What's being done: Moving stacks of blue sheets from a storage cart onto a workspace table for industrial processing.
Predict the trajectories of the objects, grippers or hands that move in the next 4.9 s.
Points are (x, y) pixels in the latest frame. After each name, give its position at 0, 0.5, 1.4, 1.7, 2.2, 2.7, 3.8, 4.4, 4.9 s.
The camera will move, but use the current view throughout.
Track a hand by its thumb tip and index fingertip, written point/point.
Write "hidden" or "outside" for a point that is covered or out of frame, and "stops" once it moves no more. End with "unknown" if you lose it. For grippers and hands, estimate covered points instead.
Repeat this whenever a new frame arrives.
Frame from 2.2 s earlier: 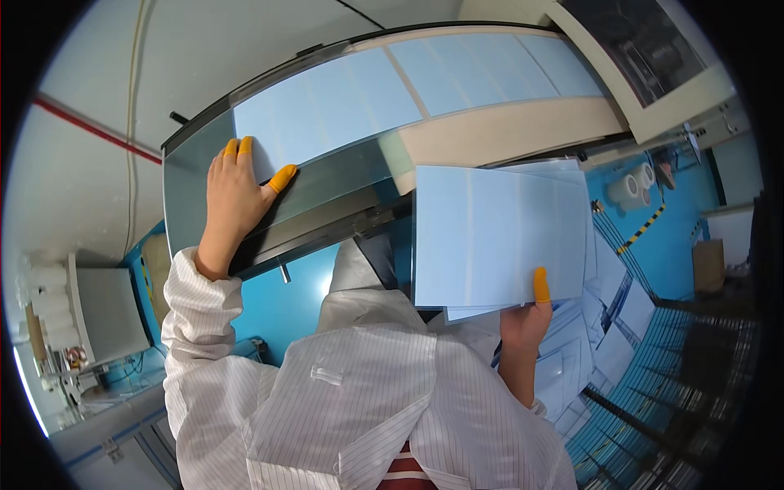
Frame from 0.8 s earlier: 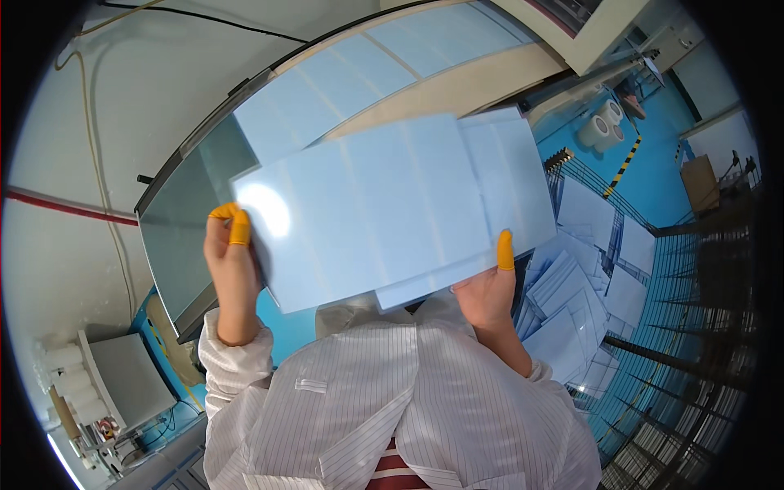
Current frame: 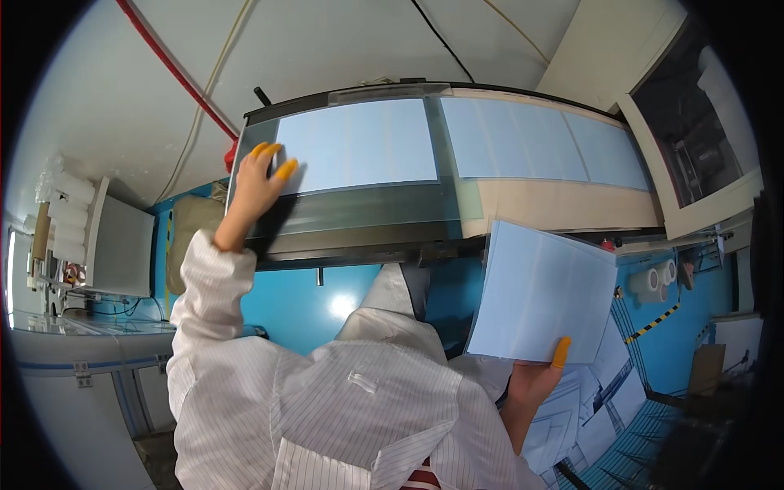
light blue sheet: (355, 145) (387, 143) (446, 141) (488, 141) stops
light blue sheet: hidden hidden (531, 286) (530, 277) (472, 271) (322, 163) (408, 140) (501, 177) (501, 177)
bunch of light blue sheets: (543, 294) (541, 291) (538, 286) (554, 273) (484, 253) (562, 258) (558, 259) (581, 292) (602, 319)
left hand: (289, 170)/(272, 146) (340, 183)/(312, 143) (394, 179)/(380, 138) (444, 236)/(445, 214) (362, 208)/(373, 192) (251, 159)/(256, 150) (355, 182)/(328, 139) (361, 163)/(365, 137) (470, 189)/(475, 183)

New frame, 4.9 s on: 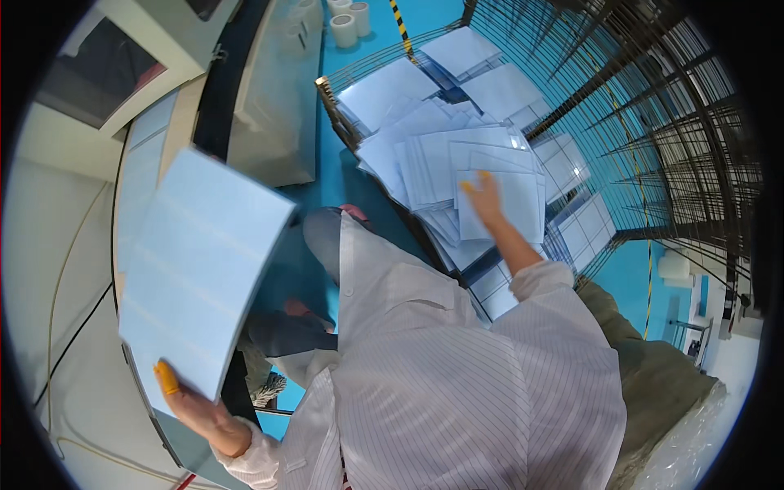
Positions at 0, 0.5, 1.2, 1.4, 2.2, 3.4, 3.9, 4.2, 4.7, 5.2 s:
light blue sheet: (139, 375) (139, 375) (139, 375) (139, 375) (139, 375) (134, 362) (128, 340) (111, 356) stops
bunch of light blue sheets: (200, 272) (144, 331) (151, 433) (118, 419) (101, 304) (89, 265) stops
bunch of light blue sheets: (502, 202) (492, 202) (537, 165) (434, 145) (352, 186) (323, 198) (303, 214) (264, 268) (305, 287) (267, 287)
light blue sheet: hidden hidden hidden hidden hidden hidden hidden (283, 250) (185, 374) (162, 382)
left hand: (161, 372)/(163, 353) (155, 435)/(147, 418) (188, 453)/(183, 443) (154, 428)/(149, 415) (136, 295)/(137, 287) (185, 379)/(165, 384) (172, 352)/(149, 356) (194, 344)/(191, 331) (184, 411)/(181, 405) (177, 430)/(174, 431)
right hand: (463, 186)/(479, 178) (512, 199)/(538, 206) (501, 2)/(509, 12) (496, 129)/(481, 118) (425, 153)/(420, 147) (402, 154)/(394, 157) (387, 159)/(378, 163) (346, 197)/(339, 194) (327, 208)/(321, 219) (320, 194)/(313, 204)

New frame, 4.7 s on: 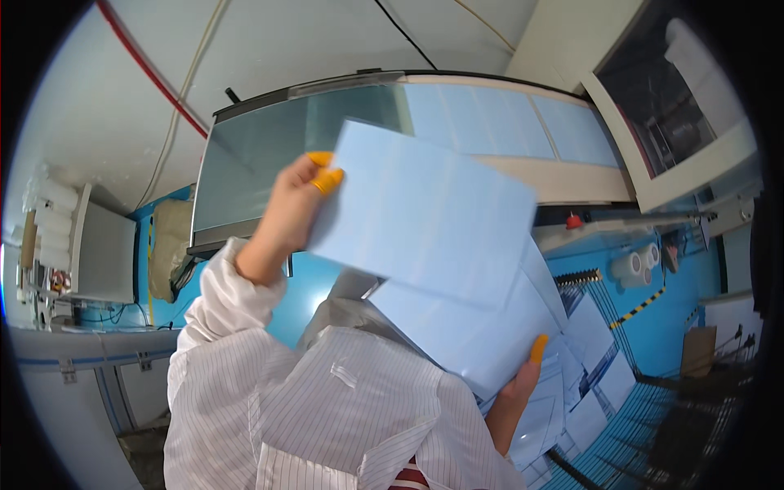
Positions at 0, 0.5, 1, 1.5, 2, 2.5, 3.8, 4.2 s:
bunch of light blue sheets: (484, 328) (489, 295) (481, 282) (468, 283) (504, 232) (518, 276) (496, 275) (494, 278)
light blue sheet: (423, 211) (352, 129) (378, 124) (404, 122) (584, 132) stops
light blue sheet: hidden (483, 303) (475, 287) (459, 292) (450, 284) (280, 155) (369, 120) (398, 120)
left hand: (337, 172)/(343, 166) (275, 129)/(270, 122) (319, 170)/(308, 128) (345, 163)/(329, 122) (369, 214)/(368, 207) (205, 176)/(210, 163) (318, 170)/(295, 131) (337, 162)/(316, 123)
right hand: (541, 338)/(524, 325) (558, 338)/(542, 323) (551, 333)/(538, 321) (539, 329)/(524, 319) (536, 325)/(516, 308) (562, 330)/(549, 318) (557, 343)/(551, 328) (554, 347)/(549, 334)

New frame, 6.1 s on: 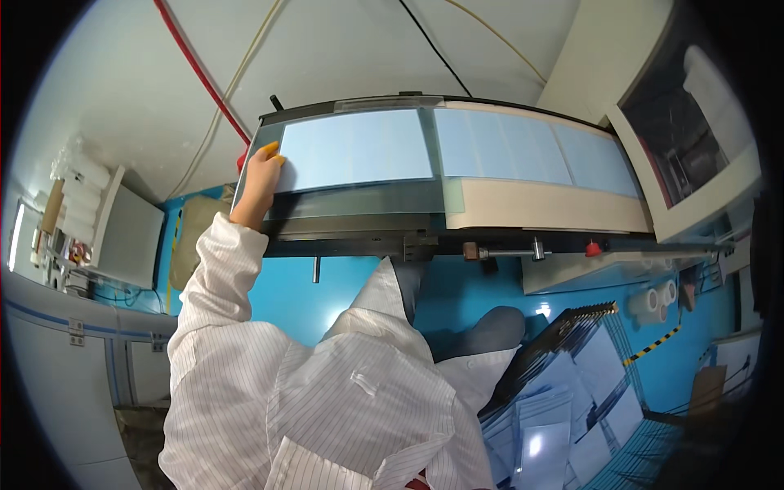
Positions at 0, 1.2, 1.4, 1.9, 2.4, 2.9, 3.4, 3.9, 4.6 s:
bunch of light blue sheets: (355, 149) (434, 156) (435, 156) (609, 166) stops
bunch of light blue sheets: (539, 459) (551, 327) (531, 319) (516, 293) (543, 293) (549, 302) (544, 297) (541, 297) (537, 306)
light blue sheet: hidden hidden hidden (470, 262) (339, 168) (367, 156) (384, 153) (408, 151) (441, 147)
left hand: (278, 157)/(279, 144) (380, 183)/(361, 148) (383, 177)/(369, 145) (398, 199)/(404, 197) (271, 175)/(276, 166) (321, 194)/(309, 158) (342, 186)/(325, 152) (366, 187)/(342, 150) (389, 175)/(373, 147)
right hand: outside (576, 397)/(580, 387) (568, 392)/(573, 385) (558, 350)/(549, 340) (578, 354)/(581, 348) (584, 364)/(580, 356) (584, 356)/(577, 346) (581, 367)/(578, 352) (580, 378)/(575, 364)

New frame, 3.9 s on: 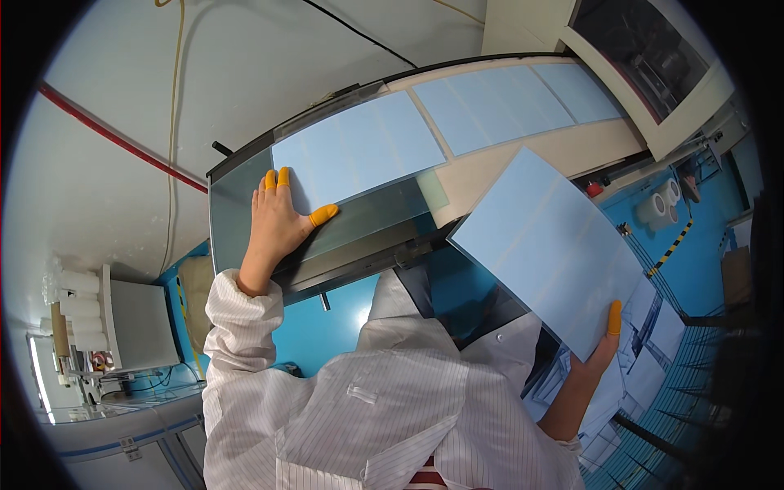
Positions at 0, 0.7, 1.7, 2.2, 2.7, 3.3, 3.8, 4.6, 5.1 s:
bunch of light blue sheets: (545, 245) (549, 258) (481, 178) (298, 146) (330, 159) (360, 148) (388, 136) (444, 114) (444, 114)
light blue sheet: (358, 147) (393, 128) (483, 115) stops
bunch of light blue sheets: hidden hidden (584, 371) (597, 380) (640, 327) (595, 253) (544, 258) (518, 264) (527, 250)
light blue sheet: hidden hidden hidden hidden hidden (598, 252) (543, 254) (359, 191) (302, 175)
left hand: (329, 208)/(283, 175) (348, 184)/(316, 157) (376, 165)/(393, 157) (213, 206)/(220, 192) (266, 194)/(249, 185) (326, 205)/(286, 178) (339, 196)/(306, 166) (253, 213)/(261, 197) (239, 216)/(226, 207)
right hand: (614, 309)/(605, 293) (616, 319)/(606, 305) (590, 400)/(595, 424) (606, 424)/(601, 419) (625, 385)/(641, 374) (635, 316)/(626, 306) (611, 318)/(598, 306) (593, 302)/(573, 297) (607, 298)/(590, 286)

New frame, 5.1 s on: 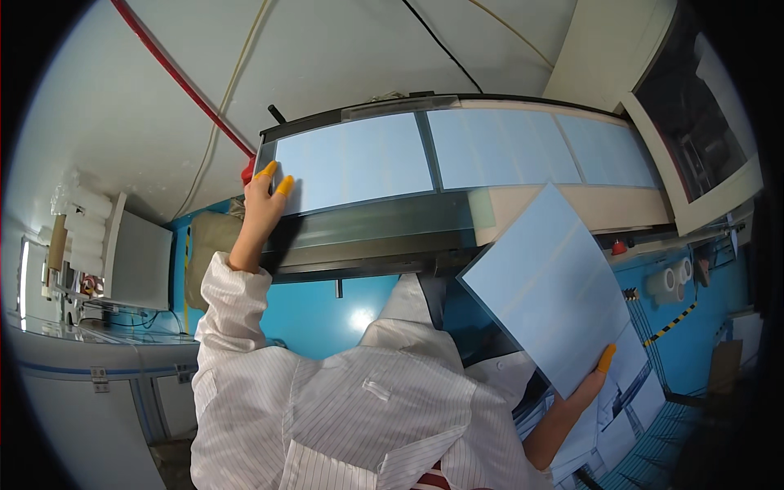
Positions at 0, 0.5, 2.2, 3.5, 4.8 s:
bunch of light blue sheets: (548, 288) (549, 284) (568, 274) (366, 158) (448, 150)
light blue sheet: (353, 162) (381, 156) hidden (516, 146) (516, 146)
bunch of light blue sheets: hidden hidden (572, 428) (599, 400) (501, 301)
left hand: (286, 182)/(273, 170) (338, 202)/(310, 166) (513, 216)/(528, 214) (310, 180)/(286, 167) (403, 189)/(374, 152)
right hand: (608, 348)/(596, 334) (605, 348)/(596, 334) (581, 422)/(585, 436) (582, 461)/(599, 452) (571, 369)/(566, 359)

